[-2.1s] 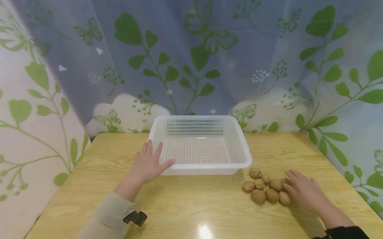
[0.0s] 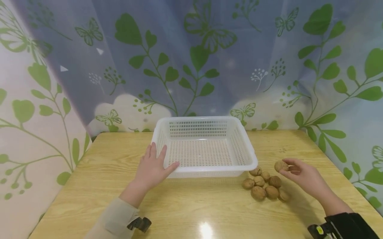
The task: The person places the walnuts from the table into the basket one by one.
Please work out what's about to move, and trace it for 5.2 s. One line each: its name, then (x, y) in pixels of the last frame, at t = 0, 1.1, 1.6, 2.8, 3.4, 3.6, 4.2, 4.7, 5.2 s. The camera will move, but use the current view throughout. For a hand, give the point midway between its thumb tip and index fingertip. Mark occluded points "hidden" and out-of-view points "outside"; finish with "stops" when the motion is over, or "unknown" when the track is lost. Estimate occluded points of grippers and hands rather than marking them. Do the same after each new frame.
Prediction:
brown walnut: (281, 167) (255, 146) (237, 135) (208, 119) (199, 116) (196, 118) (185, 126) (179, 133) (174, 140)
right hand: (276, 162) (252, 143) (235, 133) (207, 119) (200, 117) (197, 118) (185, 125) (179, 132) (174, 140)

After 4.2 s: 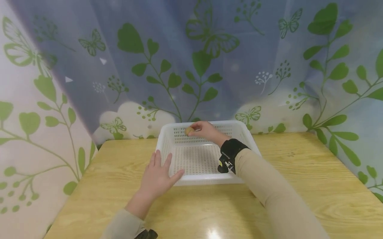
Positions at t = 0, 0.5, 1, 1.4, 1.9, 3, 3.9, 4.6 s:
brown walnut: (189, 131) (183, 138) (178, 146) (175, 147) stops
right hand: (189, 131) (183, 137) (178, 145) (180, 141) (202, 129) (233, 140) (262, 155) (257, 171)

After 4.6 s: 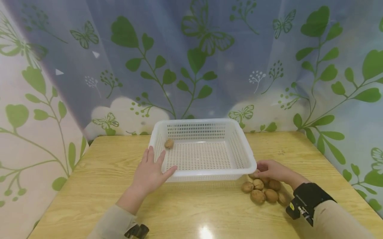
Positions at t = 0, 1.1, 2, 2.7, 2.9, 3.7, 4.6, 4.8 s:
brown walnut: (255, 175) (265, 156) (245, 143) (221, 132) (215, 130) (189, 130) (181, 143) (179, 144)
right hand: (249, 168) (263, 151) (244, 140) (221, 130) (214, 128) (189, 128) (180, 142) (179, 142)

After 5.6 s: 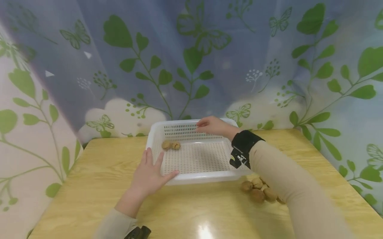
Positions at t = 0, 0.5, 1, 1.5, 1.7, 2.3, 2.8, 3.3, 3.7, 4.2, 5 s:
brown walnut: (274, 184) (274, 184) (274, 184) (274, 184) (274, 184) (274, 183) (277, 175) (277, 167) (267, 155) (243, 143) (209, 125)
right hand: (196, 127) (224, 135) (251, 148) (267, 167) (269, 172) (269, 178) (273, 169) (273, 160) (264, 150) (240, 140) (209, 124)

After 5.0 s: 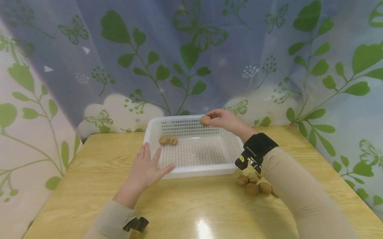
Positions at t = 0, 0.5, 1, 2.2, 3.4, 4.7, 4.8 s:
brown walnut: (205, 121) (192, 122) (185, 131) (183, 140) stops
right hand: (205, 119) (191, 121) (185, 129) (189, 128) (239, 143) (255, 170) (255, 170)

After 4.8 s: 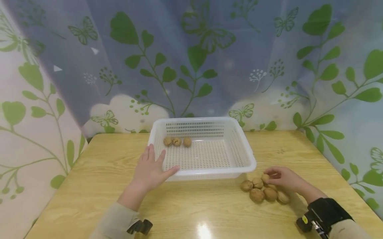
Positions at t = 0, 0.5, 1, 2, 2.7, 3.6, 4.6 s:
small brown walnut: (265, 178) (268, 170) (267, 159) (232, 135) (212, 120) (197, 133) (199, 143)
right hand: (261, 175) (264, 166) (263, 155) (231, 134) (211, 120) (196, 132) (200, 134)

